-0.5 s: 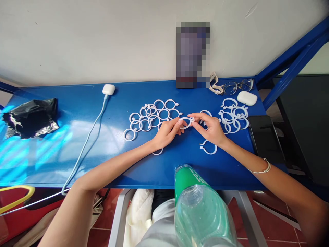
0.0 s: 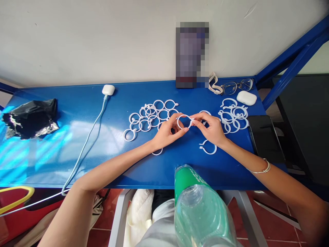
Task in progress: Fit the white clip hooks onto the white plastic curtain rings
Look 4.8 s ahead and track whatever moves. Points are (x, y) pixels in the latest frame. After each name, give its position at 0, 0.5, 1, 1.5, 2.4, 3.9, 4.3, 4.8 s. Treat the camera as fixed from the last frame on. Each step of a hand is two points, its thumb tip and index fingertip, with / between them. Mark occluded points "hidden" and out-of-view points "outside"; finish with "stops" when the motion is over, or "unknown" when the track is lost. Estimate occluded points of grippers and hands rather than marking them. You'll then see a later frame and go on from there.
right hand: (192, 120)/(189, 119) (192, 121)/(191, 123) (192, 122)/(191, 124) (192, 122)/(191, 125) (192, 122)/(192, 126) (190, 125)/(189, 125) (191, 123)/(191, 126) (191, 124)/(188, 123)

